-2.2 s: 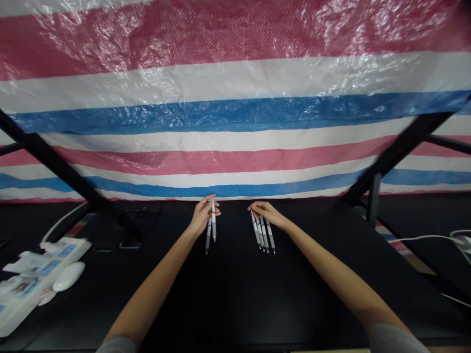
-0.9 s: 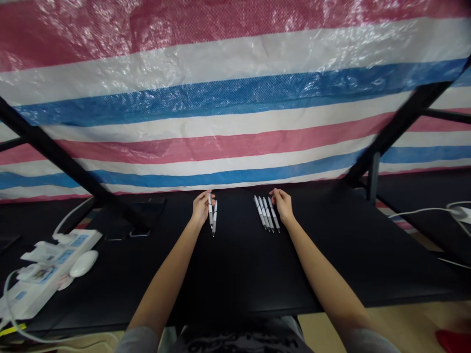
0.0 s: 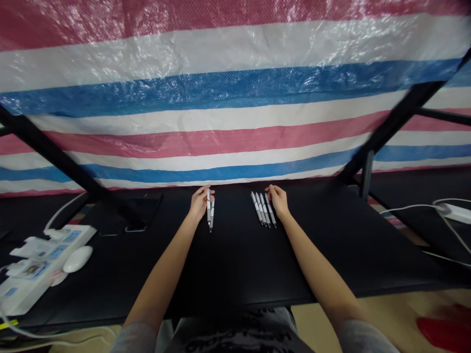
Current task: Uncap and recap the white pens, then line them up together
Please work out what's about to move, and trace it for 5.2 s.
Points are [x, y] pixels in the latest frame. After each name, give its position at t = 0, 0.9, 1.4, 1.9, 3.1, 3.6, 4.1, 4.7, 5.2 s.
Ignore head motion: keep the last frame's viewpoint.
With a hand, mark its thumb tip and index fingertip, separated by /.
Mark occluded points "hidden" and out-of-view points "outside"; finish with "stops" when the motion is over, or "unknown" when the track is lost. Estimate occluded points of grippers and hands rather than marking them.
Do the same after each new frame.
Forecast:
white pen with grey grip: [208, 208] [211, 210] [214, 208] [216, 217] stops
white pen with grey grip: [257, 208] [257, 208] [257, 208] [257, 208] [248, 195] [240, 199] [237, 198] [236, 199] [238, 196]
left hand: [209, 188]/[210, 186] [212, 189]/[212, 188] [214, 189]/[216, 186] [221, 199]/[225, 196] [223, 197]/[226, 197] [227, 198]/[228, 195] [220, 193]/[221, 194] [219, 191]/[219, 203] [220, 194]/[221, 194]
right hand: [270, 184]/[266, 191] [268, 185]/[265, 192] [268, 185]/[264, 192] [266, 186]/[262, 193] [251, 199]/[252, 202] [248, 200]/[246, 204] [247, 202]/[244, 200] [250, 202]/[246, 199] [252, 199]/[248, 197]

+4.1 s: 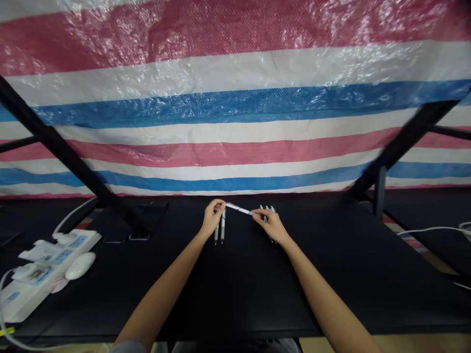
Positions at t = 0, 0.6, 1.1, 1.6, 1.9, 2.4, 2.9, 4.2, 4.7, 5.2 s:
left hand: [226, 204]/[226, 205] [224, 202]/[224, 214] [225, 204]/[226, 205] [224, 203]/[227, 208] [223, 203]/[224, 214] [221, 202]/[224, 205] [224, 204]/[225, 204] [220, 201]/[222, 210] stops
right hand: [253, 215]/[250, 213] [255, 214]/[252, 212] [257, 211]/[254, 209] [255, 214]/[252, 212] [255, 217]/[251, 216] [257, 214]/[255, 213] [256, 214]/[254, 213] [257, 214]/[257, 212] [262, 211]/[261, 209] [267, 210]/[264, 209]

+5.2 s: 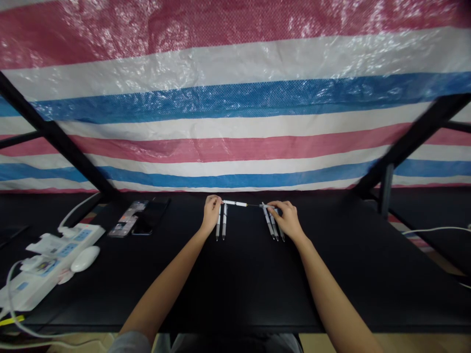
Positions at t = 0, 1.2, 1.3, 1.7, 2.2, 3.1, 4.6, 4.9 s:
left hand: [220, 197]/[222, 204] [216, 197]/[220, 203] [216, 197]/[219, 202] [217, 197]/[220, 204] [217, 198]/[220, 204] [224, 204]/[227, 209] [231, 208]/[228, 207] [232, 209]/[229, 209]
right hand: [269, 207]/[266, 206] [264, 206]/[268, 210] [270, 201]/[270, 207] [264, 207]/[263, 209] [261, 210]/[260, 211] [255, 212]/[253, 213] stops

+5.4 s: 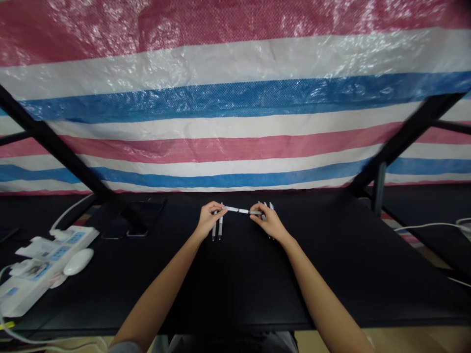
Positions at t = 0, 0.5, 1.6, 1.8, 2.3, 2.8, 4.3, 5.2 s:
white pen with grey grip: [240, 211] [239, 212] [239, 208] [239, 207] [240, 208] [239, 209] [238, 210] [217, 220]
left hand: [228, 209]/[224, 209] [228, 211]/[224, 211] [225, 207]/[220, 207] [224, 206]/[220, 207] [225, 207]/[221, 207] [225, 207]/[221, 207] [224, 205]/[220, 205] [216, 200]/[216, 197]
right hand: [250, 215]/[250, 212] [252, 211]/[252, 219] [253, 211]/[251, 209] [255, 209]/[255, 209] [256, 210]/[256, 212] [256, 209]/[257, 218] [254, 213]/[254, 220] [280, 196]/[275, 205]

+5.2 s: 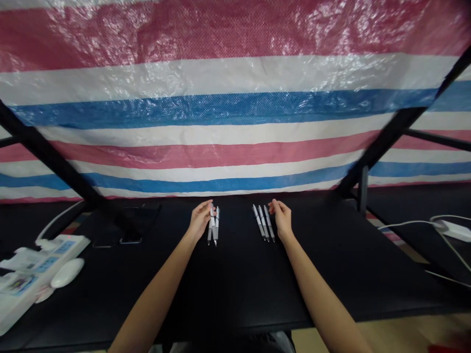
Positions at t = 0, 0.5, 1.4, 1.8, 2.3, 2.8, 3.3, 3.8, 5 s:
white pen with grey grip: [258, 222] [258, 222] [258, 222] [258, 222] [258, 222] [258, 222] [258, 222] [258, 222] [249, 208]
left hand: [212, 204]/[212, 201] [211, 203]/[211, 199] [211, 203]/[211, 198] [213, 204]/[213, 199] [211, 202]/[211, 199] [211, 203]/[211, 200] [211, 202]/[211, 198] [224, 212]/[221, 202] [224, 211]/[225, 202]
right hand: [274, 199]/[269, 208] [273, 200]/[268, 208] [271, 200]/[266, 209] [271, 200]/[266, 209] [270, 200]/[266, 210] [269, 200]/[265, 209] [269, 201]/[265, 210] [267, 201]/[264, 210] [252, 215]/[255, 217]

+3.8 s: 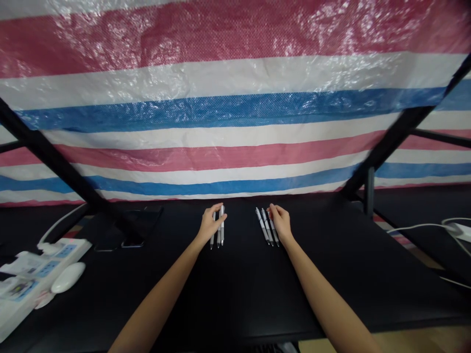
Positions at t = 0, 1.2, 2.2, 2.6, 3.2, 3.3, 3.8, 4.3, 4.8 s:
white pen with grey grip: [262, 225] [255, 215] [241, 214] stops
left hand: [226, 215]/[223, 204] [227, 214]/[227, 205] [223, 210]/[223, 211] [221, 209]/[221, 220] [229, 215]/[228, 219] [227, 213]/[226, 224] [228, 215]/[228, 214] stops
right hand: [271, 203]/[267, 213] [255, 218]/[258, 220] [254, 216]/[250, 214] stops

